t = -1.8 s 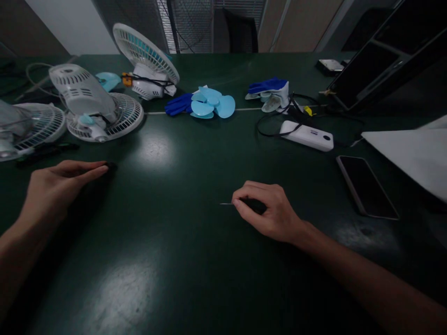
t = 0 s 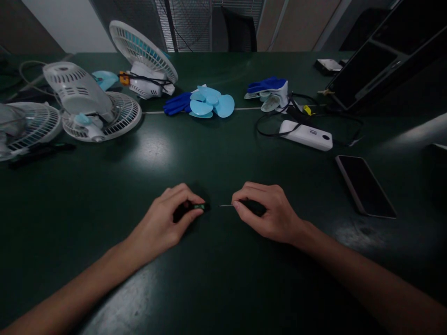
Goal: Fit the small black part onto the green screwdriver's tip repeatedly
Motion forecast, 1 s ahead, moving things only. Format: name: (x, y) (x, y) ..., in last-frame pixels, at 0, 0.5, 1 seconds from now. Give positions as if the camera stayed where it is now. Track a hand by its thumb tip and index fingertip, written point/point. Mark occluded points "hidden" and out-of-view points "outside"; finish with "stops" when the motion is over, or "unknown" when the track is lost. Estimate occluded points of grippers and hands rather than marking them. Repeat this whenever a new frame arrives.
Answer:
small green screwdriver: (194, 207) (205, 210) (200, 211)
small black part: (207, 207) (217, 209) (213, 210)
left hand: (198, 208)/(201, 202) (213, 216)/(216, 208) (213, 217)/(216, 210)

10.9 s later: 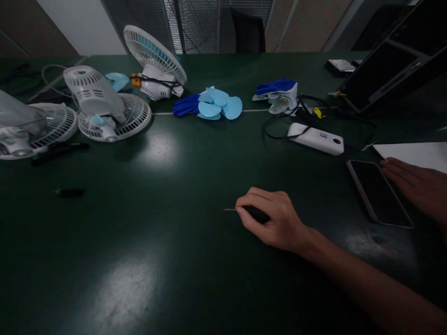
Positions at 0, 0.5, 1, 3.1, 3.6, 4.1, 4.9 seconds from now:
small green screwdriver: (66, 193) (81, 190) (94, 188) hidden hidden (73, 172) (89, 165)
small black part: (80, 193) (98, 186) (113, 180) (112, 162) stops

